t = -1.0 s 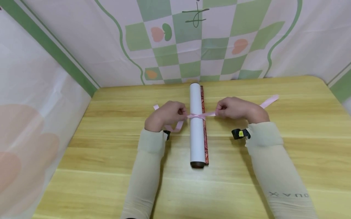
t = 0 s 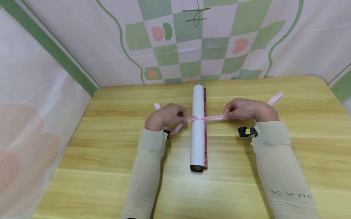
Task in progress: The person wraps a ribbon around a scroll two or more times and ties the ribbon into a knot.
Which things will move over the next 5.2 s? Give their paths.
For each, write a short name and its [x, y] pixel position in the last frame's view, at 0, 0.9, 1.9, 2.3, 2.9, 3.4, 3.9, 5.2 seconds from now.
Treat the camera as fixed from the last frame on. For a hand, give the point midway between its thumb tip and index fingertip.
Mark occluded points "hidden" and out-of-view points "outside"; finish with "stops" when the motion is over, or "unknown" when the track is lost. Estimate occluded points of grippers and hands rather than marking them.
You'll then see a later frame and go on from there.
pink ribbon: [200, 119] [202, 118] [203, 118] [203, 117] [202, 115] [202, 116] [203, 114] [205, 111]
left hand: [194, 122] [195, 119] [199, 115] [205, 112] [207, 114] [208, 114] [206, 112] [208, 101]
right hand: [232, 118] [231, 116] [225, 116] [220, 111] [218, 101] [215, 95] [209, 101] [220, 90]

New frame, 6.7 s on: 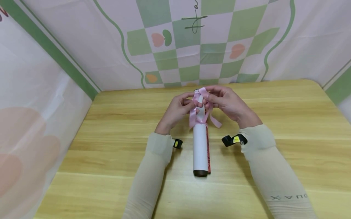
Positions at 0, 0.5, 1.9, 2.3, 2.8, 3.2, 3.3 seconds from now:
left hand: [205, 98] [203, 100] [207, 104] [209, 106] [204, 101] [204, 103] unknown
right hand: [210, 94] [211, 94] [209, 101] stops

